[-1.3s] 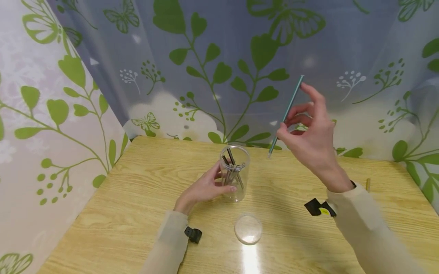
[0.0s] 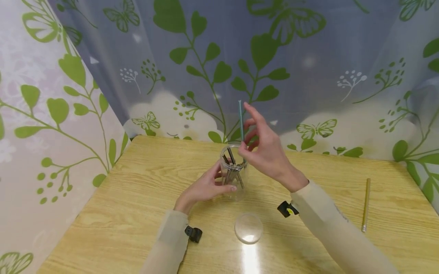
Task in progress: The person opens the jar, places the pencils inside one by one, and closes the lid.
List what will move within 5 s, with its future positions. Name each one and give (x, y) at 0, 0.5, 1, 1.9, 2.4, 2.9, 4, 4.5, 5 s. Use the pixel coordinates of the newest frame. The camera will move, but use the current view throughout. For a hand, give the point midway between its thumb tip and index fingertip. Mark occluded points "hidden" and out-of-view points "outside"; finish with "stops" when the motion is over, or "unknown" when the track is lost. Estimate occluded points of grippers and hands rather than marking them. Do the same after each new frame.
teal pencil: (242, 134) (240, 143) (238, 164) (238, 169) stops
right hand: (243, 127) (239, 133) (234, 147) (233, 151) (235, 148) (241, 146) (290, 162) (315, 172) (342, 180)

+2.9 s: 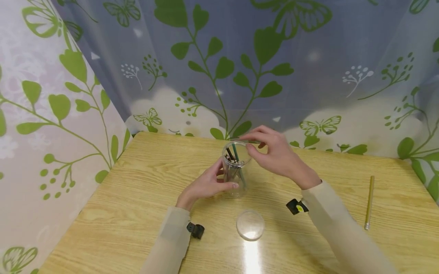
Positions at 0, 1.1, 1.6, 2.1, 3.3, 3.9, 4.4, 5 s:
yellow pencil: (369, 202) (369, 202) (369, 202) (369, 202) (370, 205) (370, 201) (364, 192) (361, 174)
right hand: (243, 144) (293, 159) (318, 170) (345, 178) (365, 188) (367, 183) (363, 172) (363, 153)

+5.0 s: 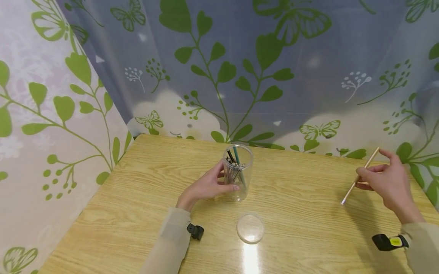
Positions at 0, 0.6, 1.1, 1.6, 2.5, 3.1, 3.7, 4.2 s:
yellow pencil: (360, 176) (352, 158) (341, 145) (325, 128) (295, 116) (267, 123) (253, 142) (248, 157)
right hand: (362, 156) (355, 141) (345, 129) (331, 113) (304, 101) (278, 106) (258, 123) (248, 141)

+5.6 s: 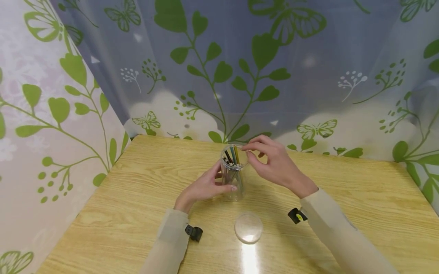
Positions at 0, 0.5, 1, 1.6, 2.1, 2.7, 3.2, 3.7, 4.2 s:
round translucent jar lid: (248, 228) (248, 228) (248, 228) (248, 228) (249, 229) (259, 219) (272, 189) (263, 161) (236, 155)
right hand: (244, 152) (260, 173) (258, 214) (250, 227) (250, 228) (262, 215) (275, 192) (266, 167) (241, 161)

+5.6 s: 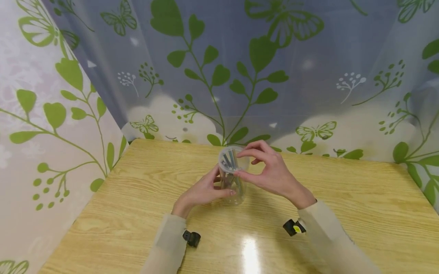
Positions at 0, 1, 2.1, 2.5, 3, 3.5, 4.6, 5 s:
right hand: (236, 164) (234, 165) (233, 161) (231, 164) (230, 162) (226, 161) (233, 163) (233, 162)

